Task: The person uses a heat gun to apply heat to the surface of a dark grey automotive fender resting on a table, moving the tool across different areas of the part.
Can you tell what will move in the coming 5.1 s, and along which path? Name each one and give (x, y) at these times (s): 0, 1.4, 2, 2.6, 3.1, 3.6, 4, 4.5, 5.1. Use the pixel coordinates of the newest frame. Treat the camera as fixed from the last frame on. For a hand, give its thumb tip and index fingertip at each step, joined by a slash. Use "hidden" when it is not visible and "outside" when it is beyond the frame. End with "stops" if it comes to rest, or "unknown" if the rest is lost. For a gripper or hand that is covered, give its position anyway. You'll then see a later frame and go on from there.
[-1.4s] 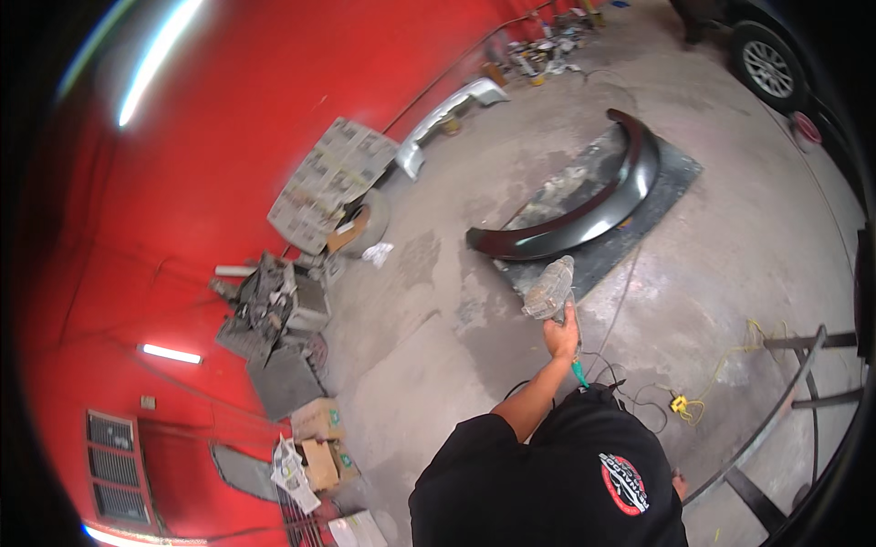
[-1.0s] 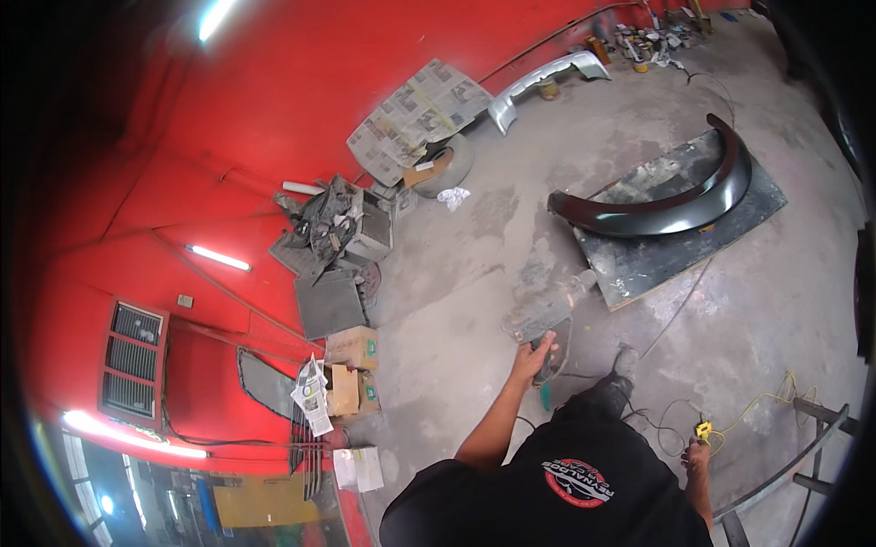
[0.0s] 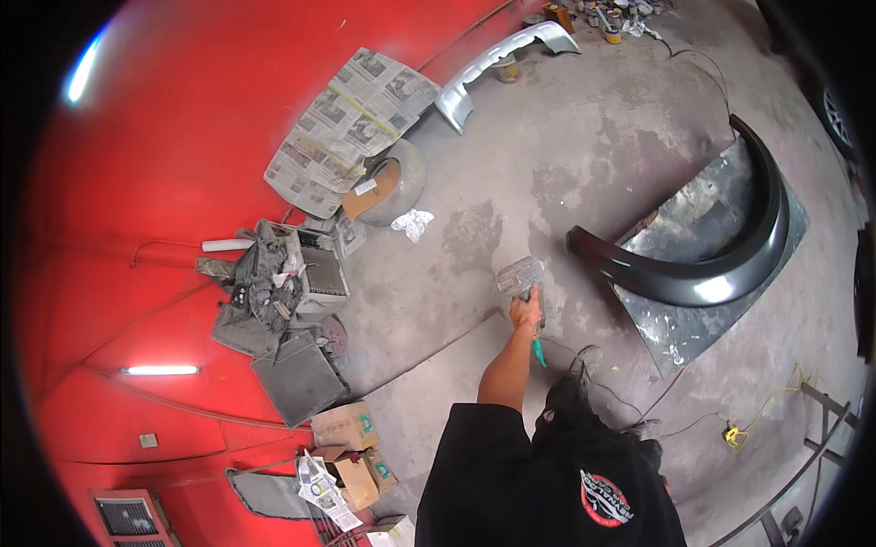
dusty grey heat gun: (521, 279) (592, 282) (546, 264) (652, 322) (537, 271) (602, 290) (633, 325) (531, 252) (659, 331)
black heat gun power cord: (623, 403) (624, 376) (630, 371) (644, 390) (628, 379) (633, 371) (648, 377) (615, 375) (653, 385)
left hand: (534, 287)/(525, 296) (599, 300)/(587, 304) (559, 271)/(541, 277) (642, 343)/(633, 334) (552, 277)/(549, 287) (601, 311)/(583, 315) (626, 343)/(613, 341) (549, 259)/(538, 266) (648, 348)/(641, 336)
right hand: (656, 475)/(653, 480) (638, 466)/(638, 472) (628, 484)/(628, 488) (621, 474)/(621, 479) (618, 475)/(618, 480) (620, 470)/(621, 475) (618, 472)/(619, 477) (614, 482)/(616, 484) (619, 470)/(618, 475)

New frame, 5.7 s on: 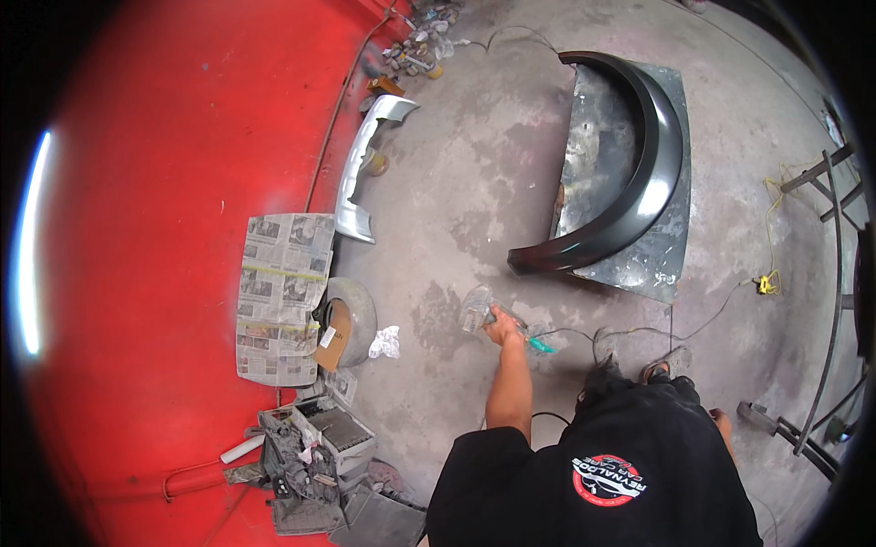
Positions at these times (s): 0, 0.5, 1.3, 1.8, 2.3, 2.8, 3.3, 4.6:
dusty grey heat gun: (478, 312) (560, 272) (607, 284) (637, 269) (641, 282) (652, 245) (717, 165) (685, 238)
black heat gun power cord: (623, 332) (664, 318) (731, 326) (717, 301) (706, 314) (713, 247) (761, 221) (763, 225)
left hand: (495, 303)/(494, 313) (580, 281)/(573, 294) (626, 276)/(614, 285) (657, 266)/(643, 277) (657, 267)/(645, 289) (669, 237)/(661, 261) (734, 164)/(727, 181) (689, 213)/(691, 241)
right hand: (707, 412)/(710, 415) (726, 383)/(728, 387) (779, 357)/(777, 362) (781, 337)/(779, 342) (798, 289)/(798, 295) (781, 185)/(782, 190) (776, 136)/(778, 138) (744, 114)/(748, 118)

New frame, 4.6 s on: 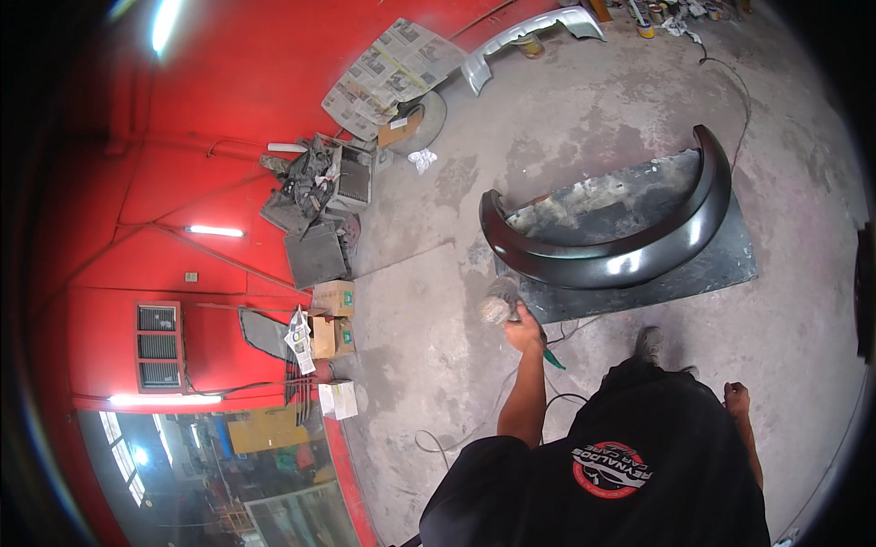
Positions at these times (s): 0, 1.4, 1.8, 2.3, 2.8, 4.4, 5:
dusty grey heat gun: (501, 305) (553, 297) (537, 288) (607, 299) (556, 326) (722, 282) (741, 247)
black heat gun power cord: (561, 397) (569, 391) (564, 390) (549, 365) (612, 412) (670, 334) (713, 272)
left hand: (521, 302)/(514, 316) (566, 313)/(559, 319) (553, 300)/(545, 305) (612, 321)/(603, 320) (576, 333)/(567, 347) (742, 273)/(734, 289) (765, 248)/(755, 261)
right hand: (728, 382)/(728, 389) (724, 386)/(723, 393) (722, 397)/(723, 404) (723, 384)/(724, 390) (764, 342)/(767, 345) (791, 194)/(794, 195) (796, 193)/(795, 196)

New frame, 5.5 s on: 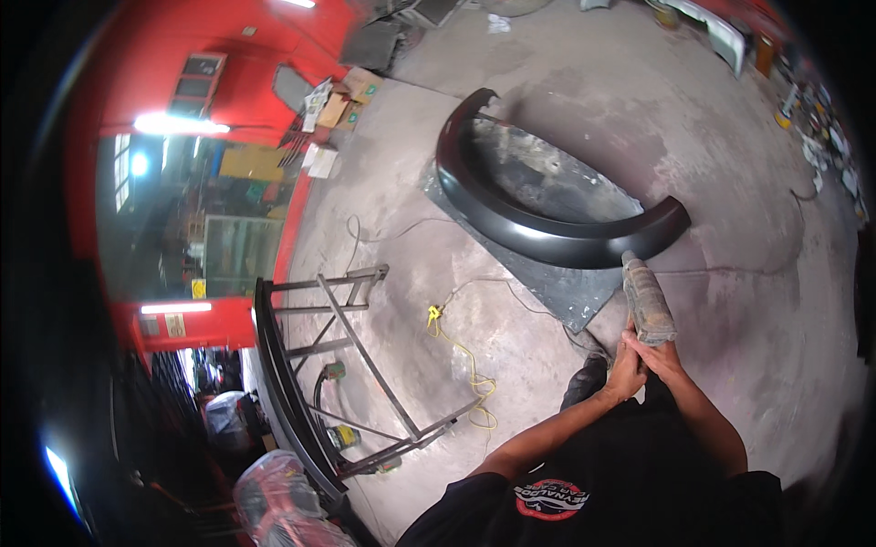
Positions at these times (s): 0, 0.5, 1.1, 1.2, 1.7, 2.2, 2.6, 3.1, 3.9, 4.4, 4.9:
dusty grey heat gun: (647, 304) (682, 325) (744, 267) (741, 264) (630, 317) (745, 286) (656, 322) (663, 328) (623, 308) (727, 298) (581, 343)
black heat gun power cord: (527, 304) (644, 358) (598, 399) (598, 405) (591, 409) (623, 405) (616, 390) (609, 392) (634, 363) (616, 386) (619, 372)
left hand: (643, 359)/(634, 321) (632, 376)/(628, 355) (577, 408)/(571, 406) (578, 415)/(571, 414) (588, 415)/(581, 416) (603, 415)/(595, 417) (604, 399)/(597, 401) (592, 395)/(587, 391) (598, 387)/(591, 386) (593, 389)/(589, 384) (592, 385)/(584, 383)
right hand: (627, 336)/(635, 318) (673, 349)/(676, 351) (729, 271)/(729, 276) (725, 270)/(725, 276) (649, 330)/(650, 316) (733, 295)/(733, 306) (646, 349)/(647, 345) (655, 345)/(654, 348) (635, 331)/(637, 316) (709, 307)/(706, 316) (592, 362)/(596, 349)

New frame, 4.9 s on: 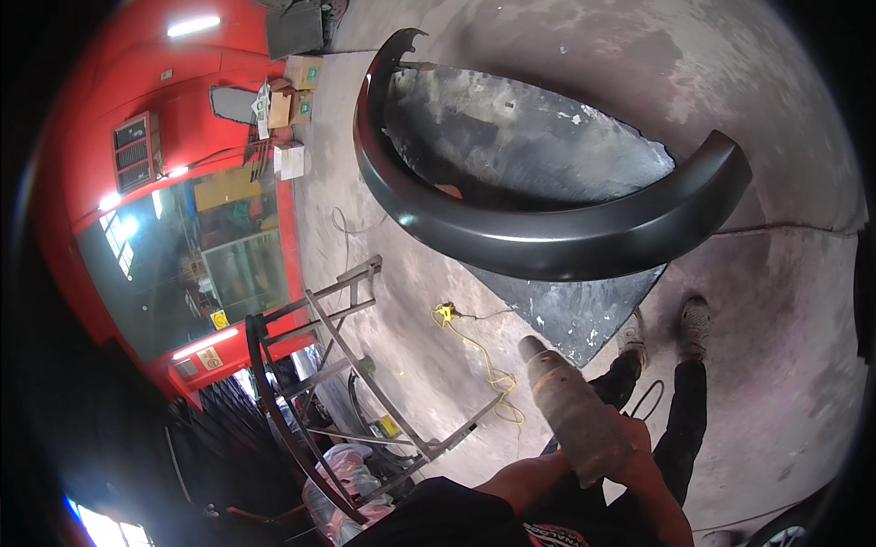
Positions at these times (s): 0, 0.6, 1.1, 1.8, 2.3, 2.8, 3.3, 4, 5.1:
dusty grey heat gun: (575, 413) (708, 366) (548, 354) (661, 389) (794, 335) (574, 411) (818, 337) (775, 342) (451, 319)
black heat gun power cord: (649, 399) (627, 428) (502, 310) (617, 425) (633, 421) (649, 399) (633, 419) (590, 426) (397, 429)
left hand: (609, 421)/(601, 415) (606, 435)/(603, 426) (603, 436)/(599, 423) (600, 429)/(598, 417) (603, 426)/(597, 418) (609, 430)/(605, 420) (607, 427)/(603, 417) (569, 438)/(560, 431) (385, 434)/(391, 431)
right hand: (587, 447)/(598, 421) (668, 394)/(668, 403) (537, 402)/(547, 376) (636, 425)/(644, 413) (762, 352)/(758, 361) (588, 445)/(604, 413) (781, 345)/(775, 359) (732, 372)/(734, 370) (438, 334)/(448, 331)

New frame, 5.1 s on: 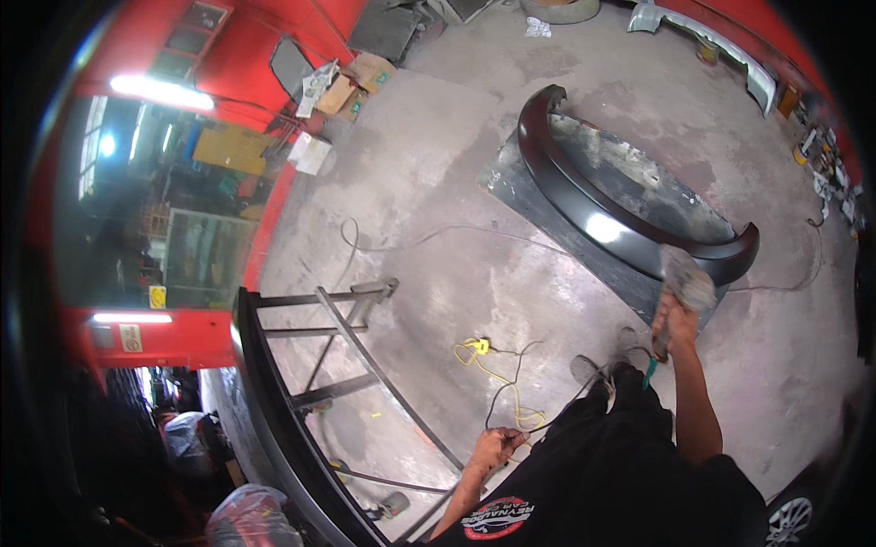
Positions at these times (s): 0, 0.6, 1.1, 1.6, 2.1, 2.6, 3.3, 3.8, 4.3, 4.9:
dusty grey heat gun: (684, 282) (694, 286) (715, 347) (578, 268) (682, 327) (534, 198) (667, 337) (517, 259) (679, 332) (573, 242)
black heat gun power cord: (541, 428) (547, 368) (523, 367) (465, 332) (469, 292) (464, 297) (474, 286) (459, 293) (472, 283) (456, 269)
left hand: (527, 435)/(522, 435) (535, 413)/(533, 408) (516, 368)/(505, 366) (443, 327)/(435, 327) (445, 314)/(445, 316) (428, 315)/(429, 315) (450, 306)/(452, 307) (437, 312)/(437, 313) (455, 298)/(452, 300) (447, 288)/(440, 294)
right hand: (665, 297)/(666, 297) (677, 303)/(681, 296) (698, 343)/(697, 344) (563, 288)/(576, 281) (662, 312)/(658, 316) (531, 225)/(544, 213) (645, 333)/(647, 336) (527, 288)/(544, 270) (654, 322)/(653, 328) (567, 265)/(580, 258)

